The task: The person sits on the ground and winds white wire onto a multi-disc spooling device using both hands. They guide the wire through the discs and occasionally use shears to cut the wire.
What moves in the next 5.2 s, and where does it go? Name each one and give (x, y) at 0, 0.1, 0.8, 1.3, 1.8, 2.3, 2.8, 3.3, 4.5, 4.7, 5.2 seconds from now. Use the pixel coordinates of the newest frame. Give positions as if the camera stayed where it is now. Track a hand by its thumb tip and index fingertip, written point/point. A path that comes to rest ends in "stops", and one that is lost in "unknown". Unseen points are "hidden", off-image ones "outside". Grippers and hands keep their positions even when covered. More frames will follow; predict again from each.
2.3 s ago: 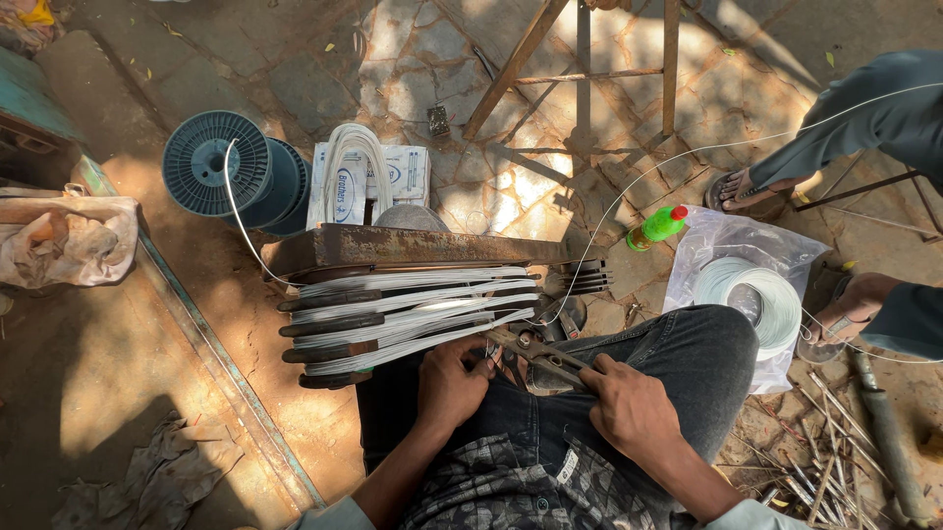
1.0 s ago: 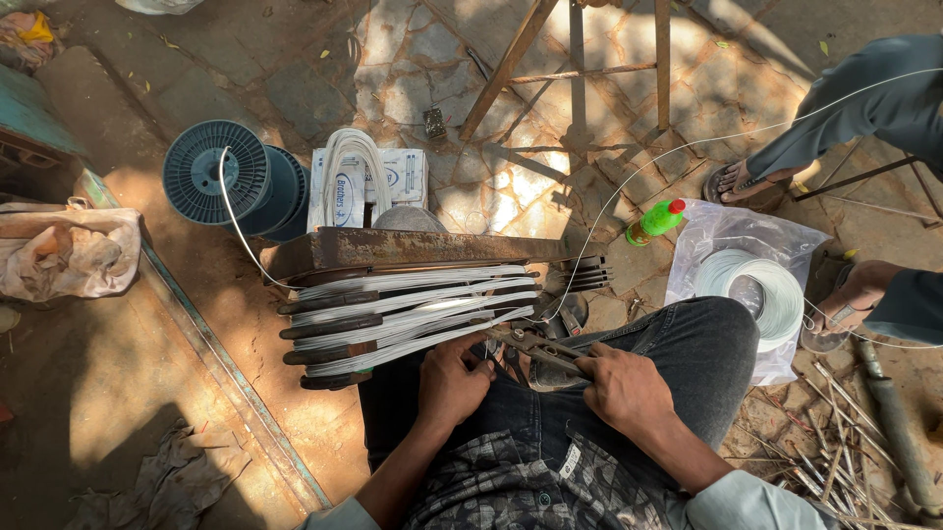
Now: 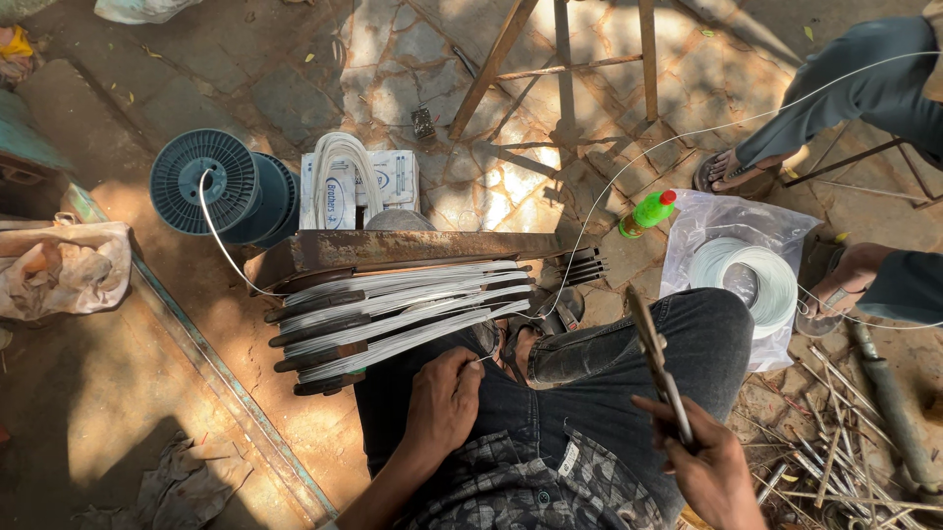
metal shears: (656, 361) (647, 331) (499, 274) (492, 284) (674, 357) (619, 393) (754, 469) outside (720, 460) stops
long white wire: (581, 236) (586, 245) (601, 218) (609, 201) (639, 210) (650, 205) (688, 196) stops
short white wire piece: hidden hidden hidden hidden hidden hidden hidden (779, 516) (602, 419) (530, 378) hidden
left hand: (477, 362)/(481, 375) (487, 362)/(471, 361) (481, 342)/(473, 332) (476, 340)/(460, 344) (569, 312)/(590, 311) (601, 338)/(604, 312) (779, 423)/(802, 396) (789, 503)/(799, 499) (592, 419)/(598, 408) (516, 384)/(518, 356) (430, 334)/(429, 325)
right hand: (662, 440)/(644, 407) (625, 405)/(615, 375) (485, 325)/(487, 314) (489, 325)/(488, 308) (624, 430)/(622, 380) (601, 469)/(590, 409) outside/(695, 474) outside (599, 430)/(599, 409) (555, 387)/(553, 371) (508, 321)/(510, 313)

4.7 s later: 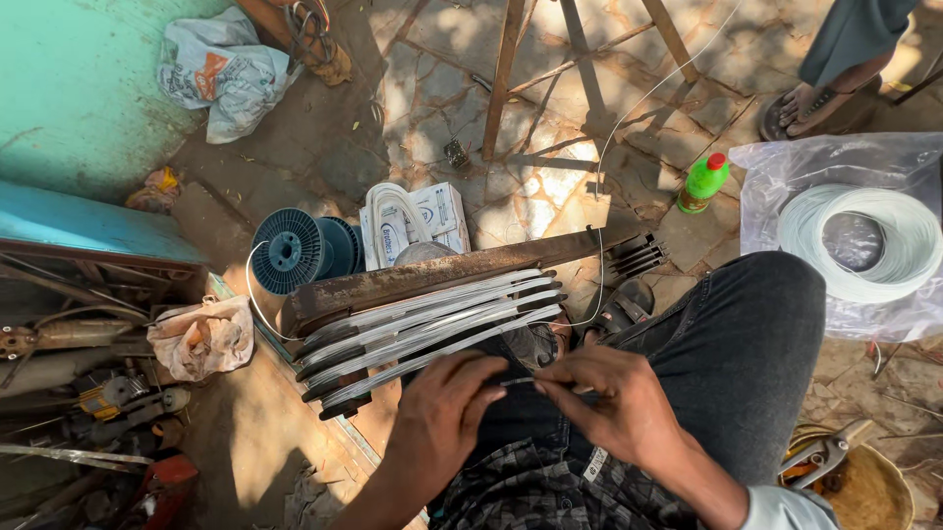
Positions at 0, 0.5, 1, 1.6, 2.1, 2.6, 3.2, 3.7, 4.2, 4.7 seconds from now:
left hand: (498, 389)/(498, 362) (444, 351)/(443, 344) (480, 337)/(469, 329) (478, 331)/(491, 314) (493, 333)/(480, 326) (490, 334)/(483, 335) (496, 331)/(486, 336) (493, 330)/(482, 334) (479, 324)/(469, 319) (494, 313)/(481, 307)
right hand: (549, 388)/(546, 372) (518, 329)/(521, 321) (508, 341)/(509, 331) (516, 317)/(514, 309) (510, 327)/(510, 319) (508, 316)/(507, 307) (515, 330)/(493, 307) (518, 334)/(499, 309) (796, 324)/(813, 306) (752, 465)/(806, 483)

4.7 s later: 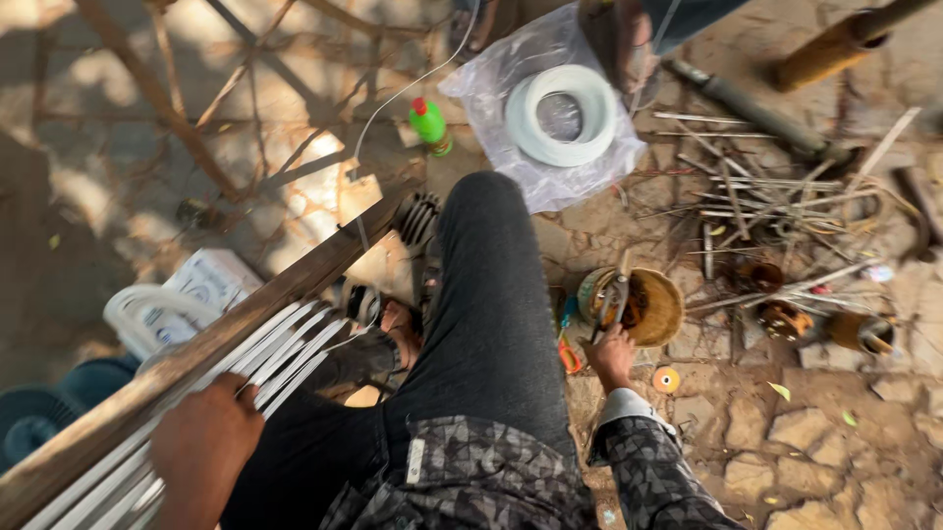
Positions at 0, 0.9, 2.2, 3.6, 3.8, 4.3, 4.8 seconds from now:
metal shears: (614, 294) (620, 223) (345, 383) (401, 365) (402, 365) (432, 370) (412, 373)
long white wire: (361, 144) (326, 236) (426, 363) (400, 251) (395, 247) (387, 265) (361, 241)
left hand: (254, 391)/(241, 393) (305, 375)/(321, 374) (310, 437)/(318, 433) (312, 382)/(310, 376) (316, 382)/(312, 377) (313, 420)/(324, 377) (264, 423)/(260, 362)
right hand: (578, 336)/(614, 323) (590, 270)/(605, 286) (407, 358)/(412, 366) (473, 439)/(445, 417) (475, 436)/(459, 424) (503, 419)/(492, 418) (496, 436)/(447, 396)

